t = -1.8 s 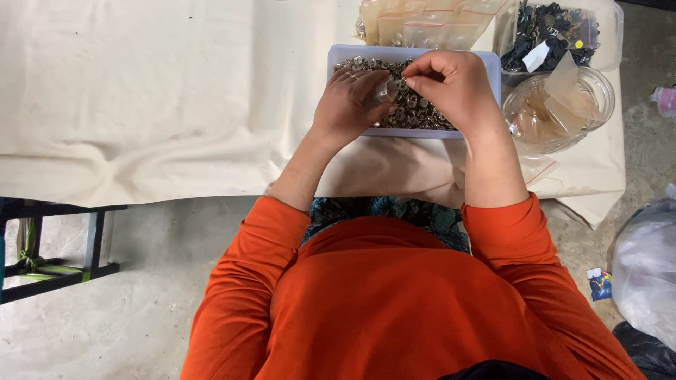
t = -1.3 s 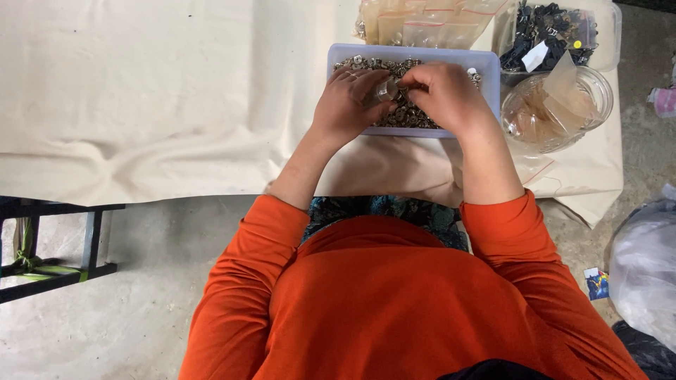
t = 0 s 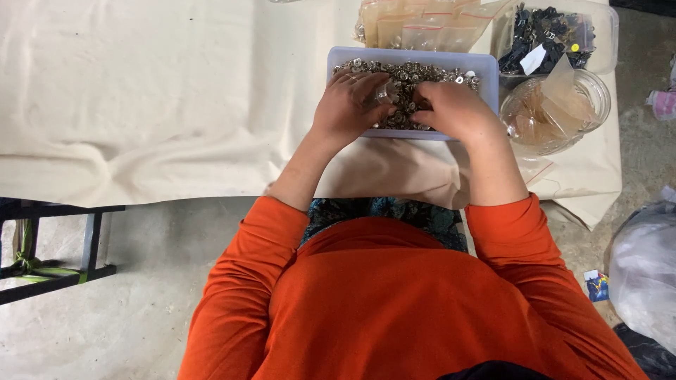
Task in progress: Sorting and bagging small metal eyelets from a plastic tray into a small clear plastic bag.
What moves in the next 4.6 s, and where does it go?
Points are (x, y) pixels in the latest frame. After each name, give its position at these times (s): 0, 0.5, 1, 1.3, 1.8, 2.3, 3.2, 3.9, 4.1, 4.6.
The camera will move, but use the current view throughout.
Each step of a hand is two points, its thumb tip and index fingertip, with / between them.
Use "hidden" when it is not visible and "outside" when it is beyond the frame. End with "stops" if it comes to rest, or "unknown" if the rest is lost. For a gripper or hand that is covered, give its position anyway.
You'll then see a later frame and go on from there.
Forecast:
small clear zip bag: (382, 94) (383, 94) (390, 79) (396, 83) (413, 83) outside outside outside stops
small clear zip bag: (531, 169) (531, 169) (531, 169) (531, 169) (531, 169) (531, 169) (531, 169) (495, 147) (484, 140) (452, 121)
left hand: (394, 110)/(386, 76) (394, 112)/(386, 78) (380, 89)/(381, 51) (395, 108)/(400, 94) (424, 97)/(411, 85) outside outside (378, 83)/(388, 58) (390, 113)/(403, 94) (430, 148)/(438, 145)
right hand: (414, 118)/(426, 111) (409, 89)/(407, 89) (405, 76)/(407, 76) (397, 69)/(402, 71) (429, 79)/(429, 65) (544, 95)/(540, 85) (540, 150)/(548, 119) (501, 147)/(508, 132) (482, 146)/(487, 143) (504, 130)/(491, 123)

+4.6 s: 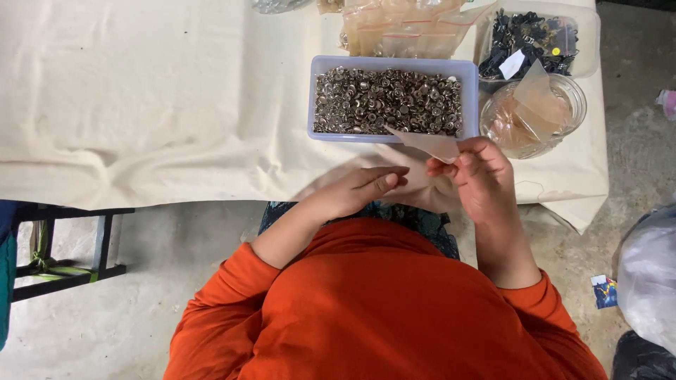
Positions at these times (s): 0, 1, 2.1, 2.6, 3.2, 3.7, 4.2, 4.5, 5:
small clear zip bag: (428, 145) (393, 172) (354, 89) (370, 89) (372, 93) stops
left hand: (392, 176)/(407, 170) (396, 178)/(406, 169) (363, 104)/(357, 69) (381, 103)/(373, 69) (382, 109)/(376, 76) stops
right hand: (464, 159)/(454, 151) (404, 171)/(401, 168) (375, 127)/(360, 99) (396, 96)/(394, 95) (384, 84)/(386, 82) (384, 86)/(383, 85) (385, 87)/(380, 82) (389, 93)/(377, 82) (396, 84)/(379, 80)

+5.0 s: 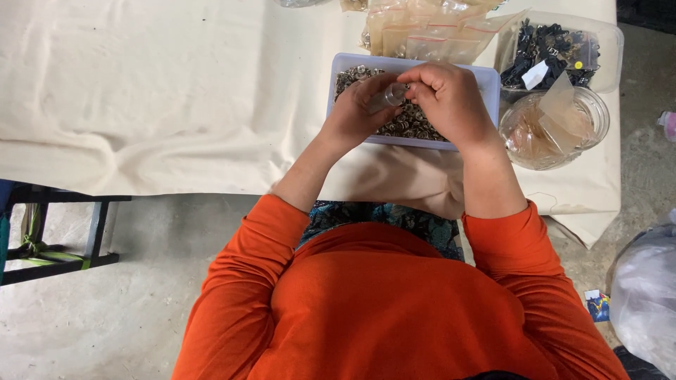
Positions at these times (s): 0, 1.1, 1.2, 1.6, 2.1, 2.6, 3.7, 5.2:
right hand: (417, 86)/(400, 80) (427, 89)/(425, 87) (427, 86)/(424, 83) (408, 91)/(402, 88) (409, 87)/(405, 83) (409, 125)/(408, 106) (408, 95)/(407, 85) (416, 122)/(414, 114)

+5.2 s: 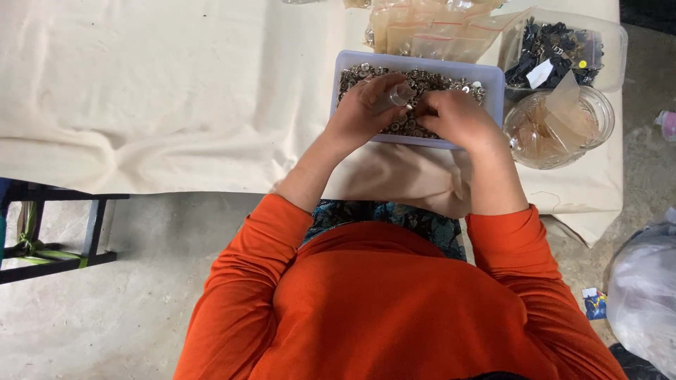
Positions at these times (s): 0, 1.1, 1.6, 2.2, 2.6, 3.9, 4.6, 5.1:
right hand: (421, 120)/(418, 111) (416, 94)/(411, 91) (429, 87)/(421, 79) (429, 91)/(428, 81) (421, 92)/(421, 85) (424, 112)/(423, 102) (418, 91)/(413, 77) (411, 92)/(405, 80)

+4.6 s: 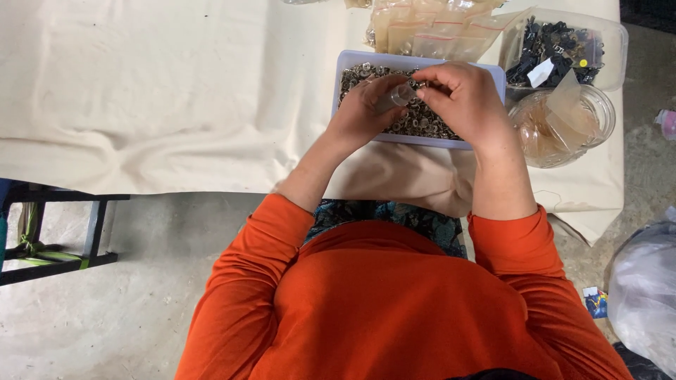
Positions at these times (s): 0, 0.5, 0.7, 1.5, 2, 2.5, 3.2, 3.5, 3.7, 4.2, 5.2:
right hand: (420, 92)/(415, 77) (413, 92)/(407, 80) (413, 92)/(407, 83) (424, 118)/(420, 108) (434, 83)/(429, 71) (423, 87)/(419, 74) (412, 92)/(407, 86) (414, 91)/(408, 82) (410, 86)/(404, 81) (407, 89)/(402, 85) (434, 93)/(430, 92)

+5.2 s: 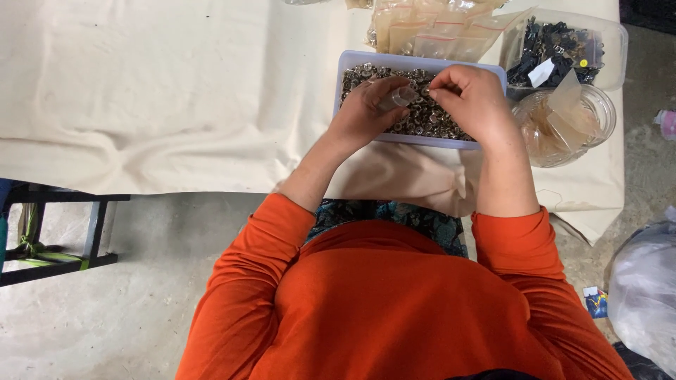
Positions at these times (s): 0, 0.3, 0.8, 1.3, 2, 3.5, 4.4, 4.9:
right hand: (434, 92)/(430, 91) (420, 91)/(418, 88) (422, 88)/(419, 84) (426, 105)/(421, 100) (430, 123)/(435, 109) (403, 96)/(405, 90) (410, 112)/(414, 110) (415, 87)/(410, 76)

